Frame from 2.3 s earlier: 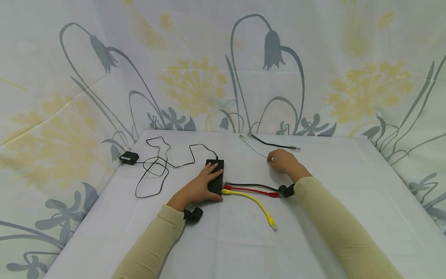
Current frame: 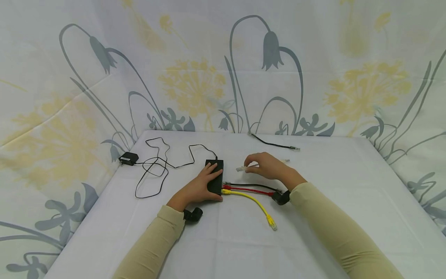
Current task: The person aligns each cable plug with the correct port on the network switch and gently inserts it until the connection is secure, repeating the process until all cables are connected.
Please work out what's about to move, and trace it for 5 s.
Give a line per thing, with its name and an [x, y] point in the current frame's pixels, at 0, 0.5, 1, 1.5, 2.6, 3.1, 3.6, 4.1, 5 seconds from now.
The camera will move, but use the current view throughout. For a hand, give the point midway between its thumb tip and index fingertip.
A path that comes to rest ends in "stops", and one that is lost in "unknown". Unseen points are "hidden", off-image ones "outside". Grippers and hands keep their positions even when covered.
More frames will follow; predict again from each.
white ethernet cable: [263, 163] [262, 167] [261, 172] [261, 174] [271, 175] [269, 172] [266, 179] [268, 182] [269, 183]
right hand: [246, 170] [242, 166] [239, 170] [238, 175] [237, 178] [236, 173] [232, 174] [234, 177] [233, 180]

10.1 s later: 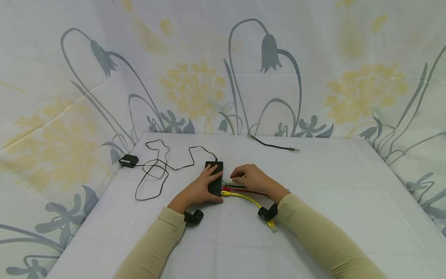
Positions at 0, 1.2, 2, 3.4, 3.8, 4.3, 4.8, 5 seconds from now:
right hand: [233, 178] [263, 158] [279, 152] [294, 152] [295, 154] [295, 156] [291, 152] [290, 148]

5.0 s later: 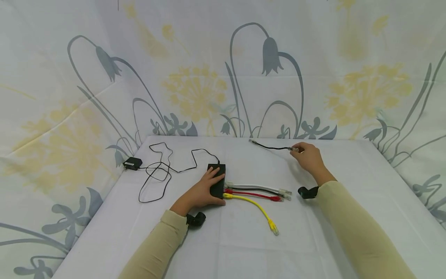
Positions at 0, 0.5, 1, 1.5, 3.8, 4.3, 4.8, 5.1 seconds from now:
black ethernet cable: [272, 148] [275, 144] [279, 144] [284, 144] [274, 162] [269, 166] [267, 170] [266, 173]
right hand: [293, 150] [294, 138] [294, 131] [291, 124] [253, 153] [245, 160] [242, 166] [239, 170]

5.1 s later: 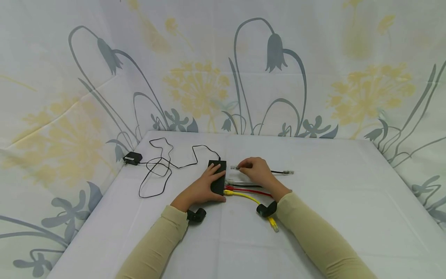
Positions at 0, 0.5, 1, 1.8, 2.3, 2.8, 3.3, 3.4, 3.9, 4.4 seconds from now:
right hand: [240, 168] [239, 171] [238, 173] [235, 177] [235, 176] stops

